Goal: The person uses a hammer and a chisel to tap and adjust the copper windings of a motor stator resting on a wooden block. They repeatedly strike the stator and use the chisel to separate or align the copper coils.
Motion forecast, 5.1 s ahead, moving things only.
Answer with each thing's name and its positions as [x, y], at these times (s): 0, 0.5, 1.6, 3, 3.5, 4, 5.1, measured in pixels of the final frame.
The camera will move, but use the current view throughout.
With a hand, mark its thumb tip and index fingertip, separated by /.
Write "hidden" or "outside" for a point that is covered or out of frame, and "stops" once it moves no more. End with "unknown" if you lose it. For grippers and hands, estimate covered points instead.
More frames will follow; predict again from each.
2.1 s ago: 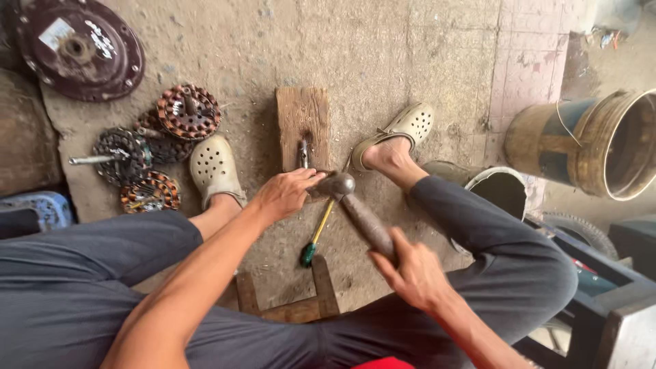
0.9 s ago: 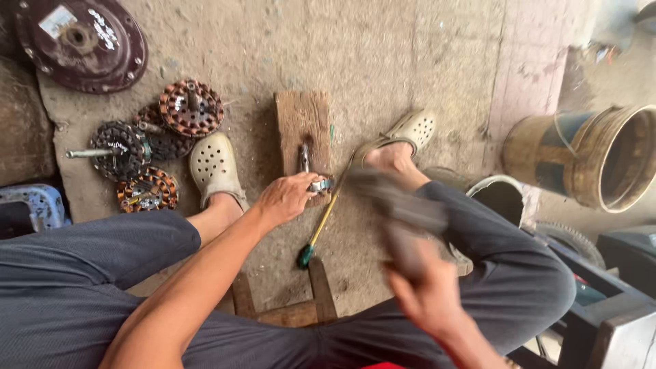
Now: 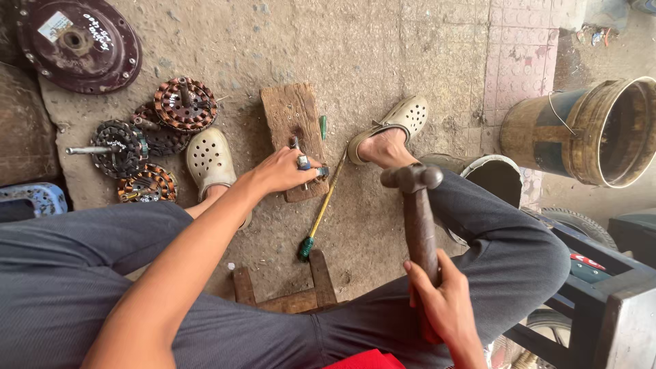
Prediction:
ball-peen hammer with wooden handle: [419, 234] [397, 254] [392, 253] [345, 221] [372, 230] [385, 238] [430, 256]
blue-handled chisel: [303, 164] [298, 167] [306, 172] hidden [318, 182] [315, 181] [298, 156]
left hand: [316, 174]/[322, 166] [308, 182]/[308, 172] [318, 182]/[320, 166] [310, 186]/[317, 167] [312, 190]/[318, 171] [309, 189]/[317, 173] [307, 170]/[289, 167]
right hand: [408, 264]/[415, 269] [388, 289]/[394, 285] [381, 299]/[389, 269] [367, 262]/[380, 246] [374, 283]/[388, 273] [367, 266]/[378, 259] [413, 302]/[412, 299]

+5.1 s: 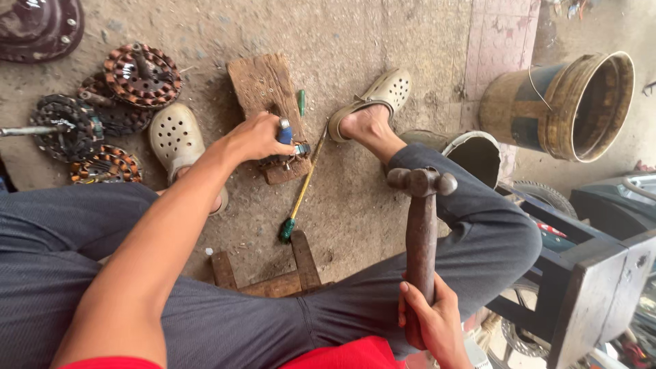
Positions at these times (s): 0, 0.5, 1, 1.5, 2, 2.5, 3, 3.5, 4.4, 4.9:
ball-peen hammer with wooden handle: [421, 241] [427, 236] [417, 237] [385, 234] [378, 223] [350, 192] [365, 182] [345, 207] [428, 241] [416, 238]
blue-handled chisel: [284, 135] [285, 132] [294, 149] [292, 143] [295, 144] [296, 147] [298, 151] [292, 145] [282, 135] [282, 136]
left hand: [294, 151]/[275, 148] [302, 143]/[293, 141] [302, 153]/[286, 155] [302, 152]/[309, 139] [292, 148]/[310, 138] [303, 153]/[298, 149] [301, 163]/[307, 142] [304, 166]/[304, 156] [297, 149]/[291, 144] [297, 141]/[288, 147]
right hand: [404, 287]/[402, 283] [411, 279]/[407, 274] [402, 282]/[401, 275] [377, 280]/[388, 282] [373, 270]/[384, 272] [358, 235]/[370, 221] [365, 242]/[374, 231] [352, 251]/[365, 228] [414, 281]/[404, 272] [404, 275]/[397, 267]

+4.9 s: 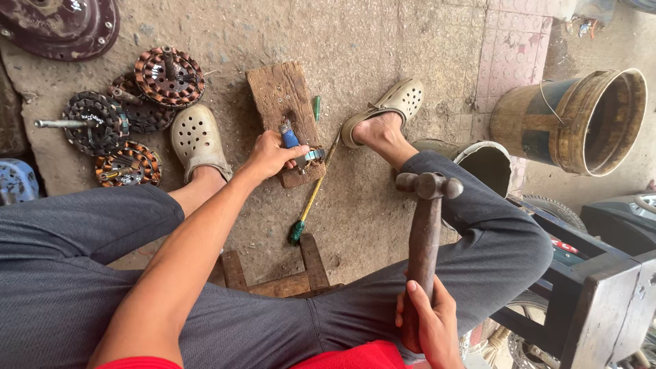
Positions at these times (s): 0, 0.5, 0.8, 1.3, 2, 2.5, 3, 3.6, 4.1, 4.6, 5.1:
ball-peen hammer with wooden handle: [424, 246] [418, 235] [416, 229] [409, 219] [412, 222] [418, 228] [419, 227] [419, 228] [384, 213] [377, 205] [411, 206]
blue-handled chisel: [292, 144] [261, 90] [280, 129] [273, 143] [287, 152] [300, 150] [296, 159] [314, 157] [320, 159] [316, 172] [314, 160]
copper-wound stator with shaft and blue rim: [306, 157] [306, 157] [306, 157] [298, 146] [308, 151] stops
left hand: [307, 149]/[298, 154] [277, 92]/[276, 98] [297, 141]/[293, 137] [286, 147]/[287, 148] [303, 151]/[298, 156] [314, 146]/[307, 154] [311, 154]/[306, 155] [315, 161]/[309, 143] [318, 161]/[312, 144] [317, 162]/[312, 141] [314, 174]/[308, 154]
right hand: [413, 282]/[405, 275] [409, 275]/[405, 276] [408, 266]/[406, 274] [401, 250]/[398, 254] [403, 253]/[401, 261] [408, 260]/[401, 261] [409, 259]/[401, 258] [408, 259]/[404, 264] [383, 247]/[393, 226] [390, 241]/[397, 226] [393, 247]/[402, 240]

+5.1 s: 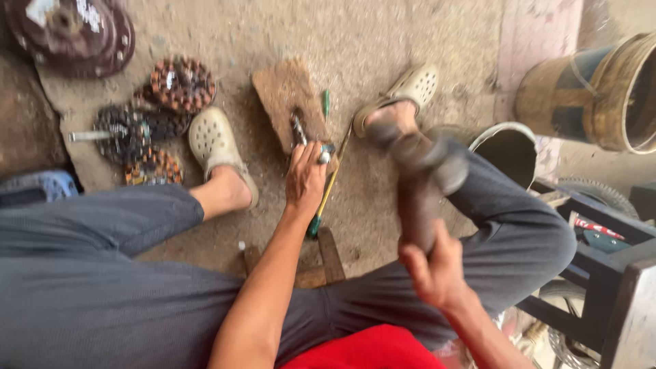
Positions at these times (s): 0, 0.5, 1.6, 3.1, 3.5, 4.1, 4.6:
ball-peen hammer with wooden handle: [418, 200] [393, 187] [418, 217] [409, 197] [408, 199] [410, 202] [366, 199]
blue-handled chisel: [324, 157] [323, 162] [312, 143] [292, 143] [288, 143] [313, 153] hidden
left hand: [325, 171]/[317, 151] [326, 167]/[319, 146] [325, 148]/[314, 149] [302, 145]/[307, 145] [299, 143]/[301, 137] [318, 156]/[317, 139] [329, 161]/[309, 128]
right hand: [399, 243]/[411, 235] [397, 244]/[399, 229] [418, 249]/[412, 256] [411, 221]/[408, 233] [411, 223]/[408, 237] [411, 229]/[407, 240] [376, 242]/[388, 214]

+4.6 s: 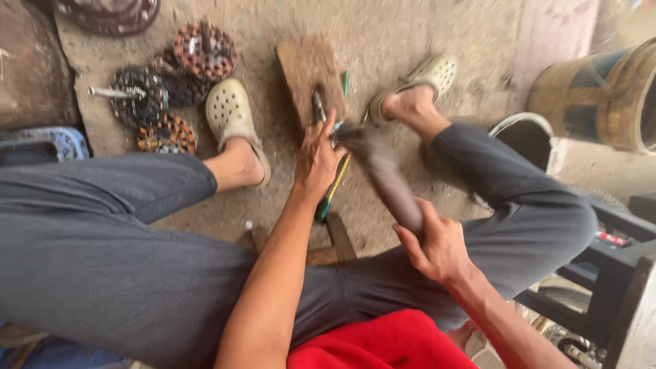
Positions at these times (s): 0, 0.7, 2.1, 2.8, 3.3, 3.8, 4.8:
ball-peen hammer with wooden handle: [390, 184] [379, 174] [388, 178] [459, 222] [489, 215] [472, 197] [471, 206]
blue-handled chisel: hidden hidden [330, 157] [313, 125] [291, 119] [292, 141] [306, 140]
left hand: [347, 148]/[331, 112] [342, 151]/[330, 123] [339, 146]/[325, 125] [324, 126]/[318, 133] [308, 117]/[311, 120] [307, 145]/[312, 144] [318, 142]/[317, 143]
right hand: [398, 228]/[410, 201] [396, 215]/[411, 187] [401, 207]/[416, 186] [457, 259]/[454, 269] [487, 247]/[467, 246] [473, 226]/[457, 229] [471, 233]/[456, 238]

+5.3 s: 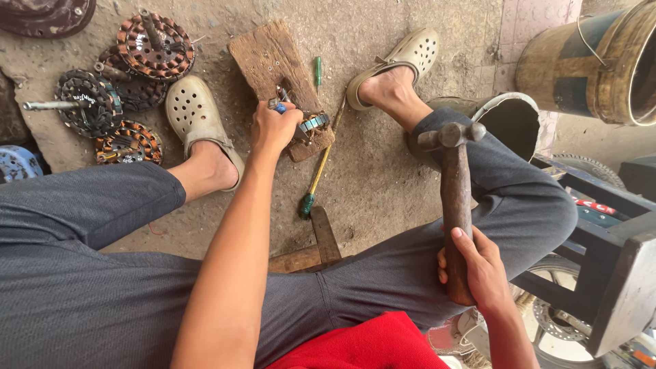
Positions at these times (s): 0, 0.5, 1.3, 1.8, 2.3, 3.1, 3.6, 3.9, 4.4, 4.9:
ball-peen hammer with wooden handle: [456, 200] [447, 197] [454, 200] [460, 205] [460, 203] [388, 188] [358, 179] [347, 168] [386, 149] [368, 164]
blue-handled chisel: [281, 109] [286, 95] [274, 114] [276, 129] [297, 138] [298, 135] [282, 128] [272, 124] [252, 115] [238, 127]
left hand: [295, 120]/[294, 115] [293, 99]/[285, 101] [277, 96]/[287, 105] [285, 112]/[293, 123] [312, 125]/[308, 127] [304, 132]/[304, 117] [315, 133]/[309, 127] [311, 132]/[306, 121] [260, 92]/[279, 103] [256, 122]/[246, 134]
right hand: [458, 230]/[442, 232] [448, 226]/[436, 229] [455, 230]/[443, 237] [458, 235]/[443, 239] [459, 233]/[444, 237] [408, 238]/[421, 199] [381, 217]/[392, 191] [374, 212]/[389, 185] [398, 197]/[410, 173] [374, 179]/[383, 189]

